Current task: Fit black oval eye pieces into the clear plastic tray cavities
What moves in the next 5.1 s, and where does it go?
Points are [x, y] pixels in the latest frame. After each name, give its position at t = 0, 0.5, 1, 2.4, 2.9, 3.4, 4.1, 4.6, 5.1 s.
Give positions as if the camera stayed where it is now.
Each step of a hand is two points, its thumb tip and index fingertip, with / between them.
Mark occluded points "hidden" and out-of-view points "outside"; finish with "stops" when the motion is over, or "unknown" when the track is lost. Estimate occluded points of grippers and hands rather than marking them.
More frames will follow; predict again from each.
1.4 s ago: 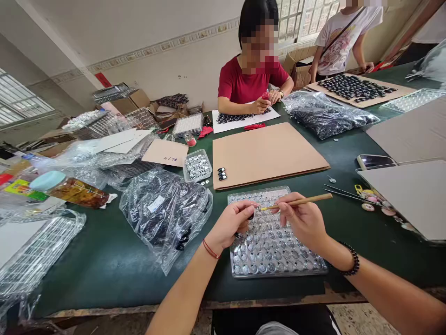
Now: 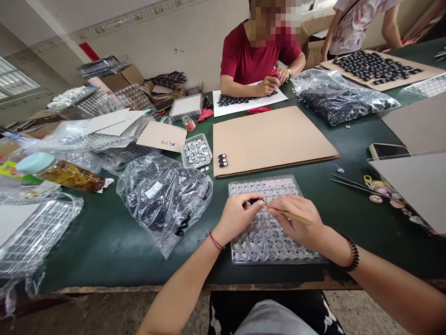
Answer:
wooden pick-up stick: [288, 214] [283, 182] [268, 193] [243, 129] [271, 168] [283, 192] [278, 200] [274, 206] [288, 202]
black oval eye piece: [254, 202] [254, 201] [271, 199] [221, 151] stops
black oval eye piece: hidden hidden hidden [231, 189] [232, 196] [243, 201] [245, 201] [246, 201] [238, 199]
left hand: [262, 203]/[265, 199] [264, 202]/[268, 199] [268, 207]/[264, 194] [239, 188]/[239, 186] [239, 183]/[240, 183] [257, 195]/[257, 194] [262, 198]/[259, 211] [258, 198]/[256, 208] [254, 194]/[251, 203]
right hand: [271, 210]/[269, 212] [277, 190]/[278, 200] [266, 203]/[259, 201] [239, 135]/[239, 144] [262, 171]/[264, 177] [269, 192]/[269, 195] [271, 207]/[267, 206] [265, 209]/[264, 207] [269, 201]/[268, 203]

